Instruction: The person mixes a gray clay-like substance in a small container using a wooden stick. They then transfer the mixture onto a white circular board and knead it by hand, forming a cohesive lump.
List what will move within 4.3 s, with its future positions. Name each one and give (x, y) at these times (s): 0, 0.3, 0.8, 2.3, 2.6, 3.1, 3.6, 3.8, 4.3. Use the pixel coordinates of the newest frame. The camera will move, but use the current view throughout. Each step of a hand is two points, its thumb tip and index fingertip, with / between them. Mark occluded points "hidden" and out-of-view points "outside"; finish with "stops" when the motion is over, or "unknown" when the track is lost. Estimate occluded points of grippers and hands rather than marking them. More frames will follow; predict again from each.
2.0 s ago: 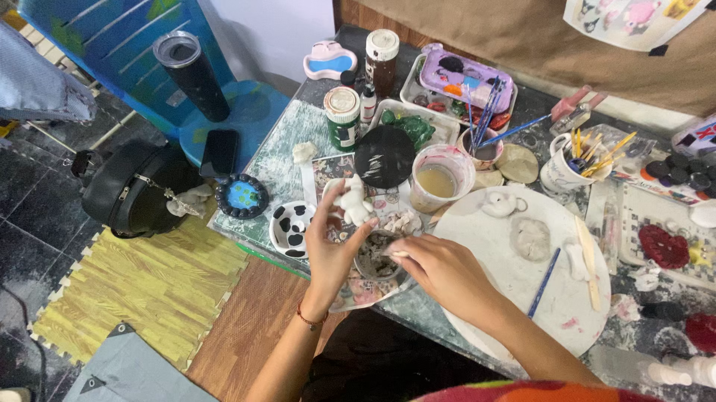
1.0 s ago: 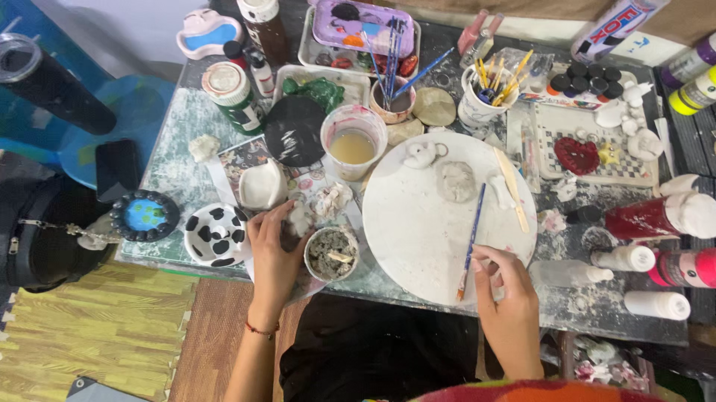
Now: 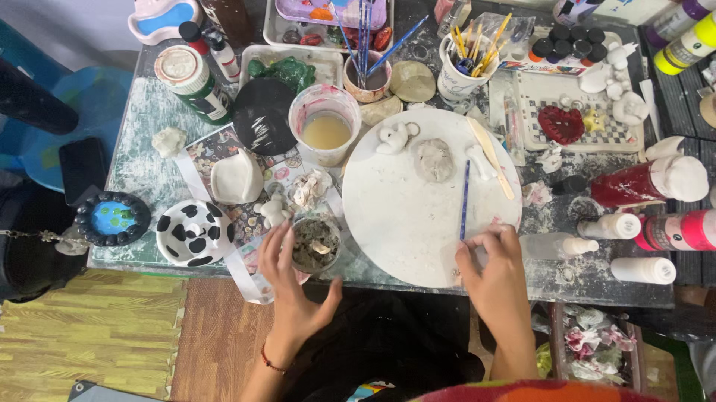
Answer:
blue paintbrush: (464, 212) (466, 216) (438, 278) (413, 275) (410, 272) (414, 264) (428, 272) (424, 285) (394, 305)
left hand: (338, 275)/(290, 234) (347, 299)/(327, 281) (339, 272)/(291, 233) (332, 287)/(329, 266) (329, 292)/(328, 267) (316, 295)/(331, 260) (307, 304)/(336, 255) (313, 306)/(335, 249) (340, 276)/(299, 229)
right hand: (458, 249)/(470, 248) (471, 246)/(469, 251) (420, 266)/(428, 263) (380, 270)/(382, 262) (381, 268)/(383, 262) (388, 261)/(387, 258) (393, 258)/(396, 250) (384, 261)/(389, 252) (365, 281)/(373, 273)

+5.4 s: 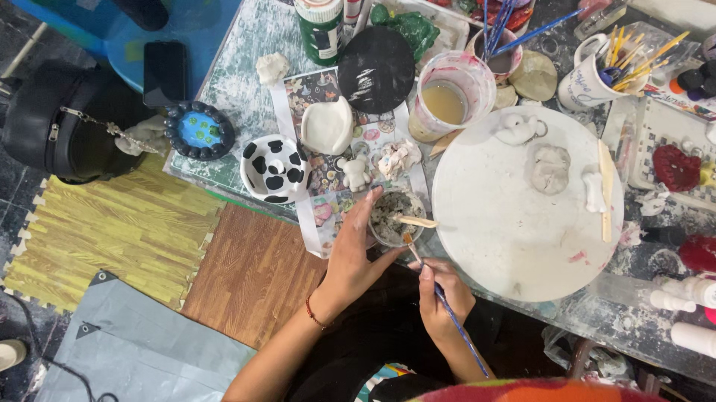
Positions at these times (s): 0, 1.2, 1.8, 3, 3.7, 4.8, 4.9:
small cup of gray clay: (397, 218) (407, 228) (408, 227) (417, 240) (429, 255) (430, 246) (428, 248)
blue paintbrush: (447, 307) (624, 248) (611, 248) stops
wooden clay knife: (606, 190) (606, 190) (611, 193) (552, 261) (523, 259) (470, 255) (453, 262)
left hand: (404, 250)/(370, 193) (410, 254)/(374, 201) (404, 249)/(375, 201) (401, 272)/(392, 200) (420, 283)/(401, 202) (421, 276)/(409, 191) (419, 278)/(408, 193)
right hand: (423, 268)/(429, 275) (581, 278)/(593, 272) (595, 237)/(610, 221) (549, 284)/(559, 270) (520, 275)/(520, 264) (474, 277)/(475, 262) (461, 285)/(460, 269)

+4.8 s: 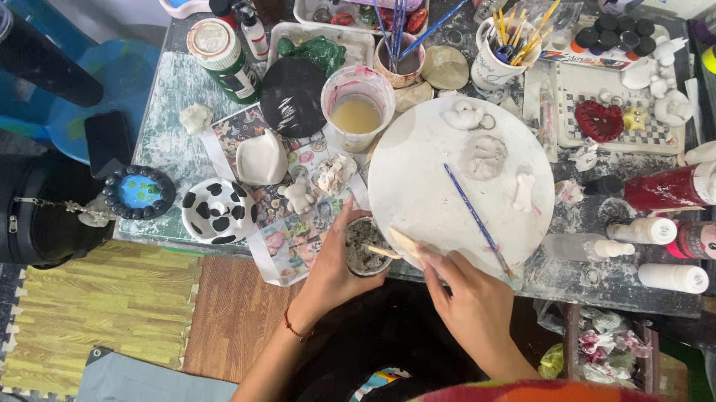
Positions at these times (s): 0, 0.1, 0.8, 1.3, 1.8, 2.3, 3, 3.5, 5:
wooden clay knife: (407, 245) (394, 254) (389, 258) (428, 222) (409, 223) (416, 212) (399, 228) (401, 225) (420, 252)
left hand: (383, 274)/(346, 198) (383, 277)/(347, 199) (381, 279)/(348, 198) (383, 275)/(346, 197) (385, 273)/(345, 196) (382, 266)/(327, 195) (383, 264)/(332, 195) (381, 264)/(330, 194) (382, 285)/(350, 200)
right hand: (427, 263)/(423, 248) (417, 273)/(411, 259) (410, 278)/(406, 264) (445, 243)/(444, 233) (425, 241)/(422, 233) (432, 230)/(432, 216) (423, 243)/(420, 228) (421, 246)/(418, 232) (438, 279)/(432, 268)

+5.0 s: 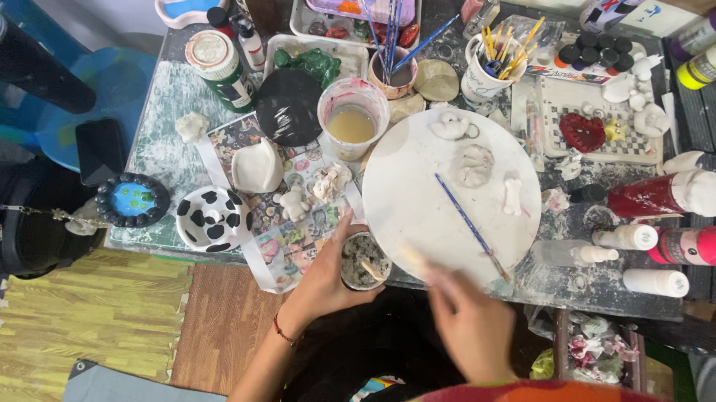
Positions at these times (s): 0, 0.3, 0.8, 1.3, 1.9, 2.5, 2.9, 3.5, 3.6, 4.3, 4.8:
small cup of gray clay: (365, 260) (364, 261) (366, 261) (367, 261) (368, 263) (366, 264) (367, 264) (364, 267) (361, 268) (365, 287) (374, 285)
wooden clay knife: (416, 259) (473, 256) (430, 247) (429, 235) (416, 244) (438, 223) (435, 238) (440, 255) (446, 257) (490, 256) (521, 242)
left hand: (379, 292)/(348, 208) (382, 290)/(342, 209) (383, 291)/(345, 212) (384, 291)/(345, 210) (382, 295)/(350, 213) (380, 295)/(345, 213) (380, 294)/(346, 213) (379, 297)/(336, 215) (377, 296)/(328, 216) (378, 319)/(341, 230) (385, 314)/(350, 229)
right hand: (434, 285)/(429, 275) (488, 277)/(488, 260) (443, 274)/(444, 254) (445, 260)/(445, 246) (437, 268)/(434, 252) (451, 243)/(450, 228) (449, 261)/(448, 246) (433, 269)/(456, 249) (446, 271)/(463, 254) (500, 283)/(503, 268) (534, 263)/(539, 250)

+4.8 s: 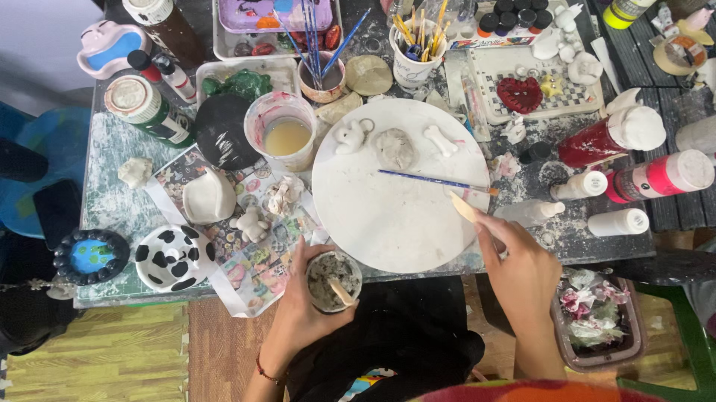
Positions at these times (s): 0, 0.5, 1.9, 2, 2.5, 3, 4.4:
small cup of gray clay: (333, 281) (337, 285) (325, 268) (324, 268) (310, 273) (387, 258) (566, 273)
wooden stirring stick: (341, 293) (341, 293) (341, 293) (341, 293) (341, 293) (341, 293) (586, 298)
wooden clay knife: (464, 209) (429, 220) (378, 229) (357, 260) (394, 246) (432, 234) (432, 234)
left hand: (352, 306)/(297, 233) (357, 310)/(305, 236) (351, 286)/(277, 226) (349, 288)/(278, 223) (335, 291)/(260, 231) (410, 290)/(348, 212) (563, 306)/(584, 244)
right hand: (481, 227)/(483, 214) (444, 233)/(442, 224) (394, 247)/(392, 237) (374, 275)/(368, 263) (401, 265)/(401, 246) (452, 252)/(450, 222) (590, 324)/(601, 322)

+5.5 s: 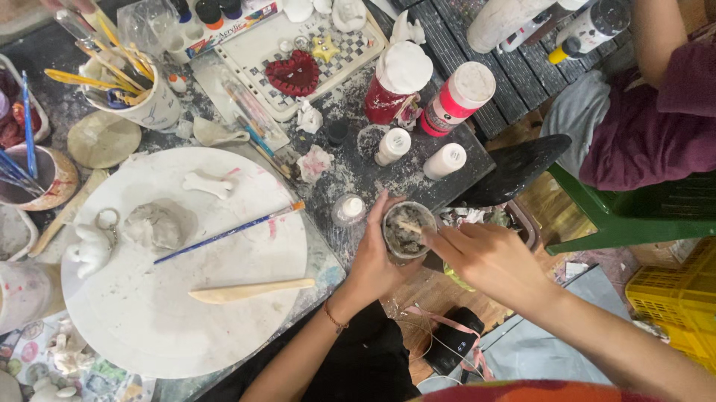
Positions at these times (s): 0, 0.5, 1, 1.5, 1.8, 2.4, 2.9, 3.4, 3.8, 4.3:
wooden stirring stick: (414, 228) (423, 225) (431, 224) (440, 232) (439, 241) (429, 256) (434, 257) (456, 245) (425, 236) (437, 231)
left hand: (424, 261)/(381, 191) (422, 259)/(386, 188) (422, 260)/(398, 196) (427, 262)/(401, 196) (427, 260)/(401, 196) (425, 259)/(401, 197) (424, 257)/(400, 195) (423, 257)/(397, 196) stops
right hand: (453, 258)/(430, 230) (439, 228)/(456, 222) (470, 250)/(451, 230) (447, 224)/(455, 222) (445, 233)/(459, 245) (443, 254)/(436, 259) (449, 256)/(442, 267) (476, 267)/(483, 256) (455, 262)/(444, 246) (478, 256)/(449, 237)

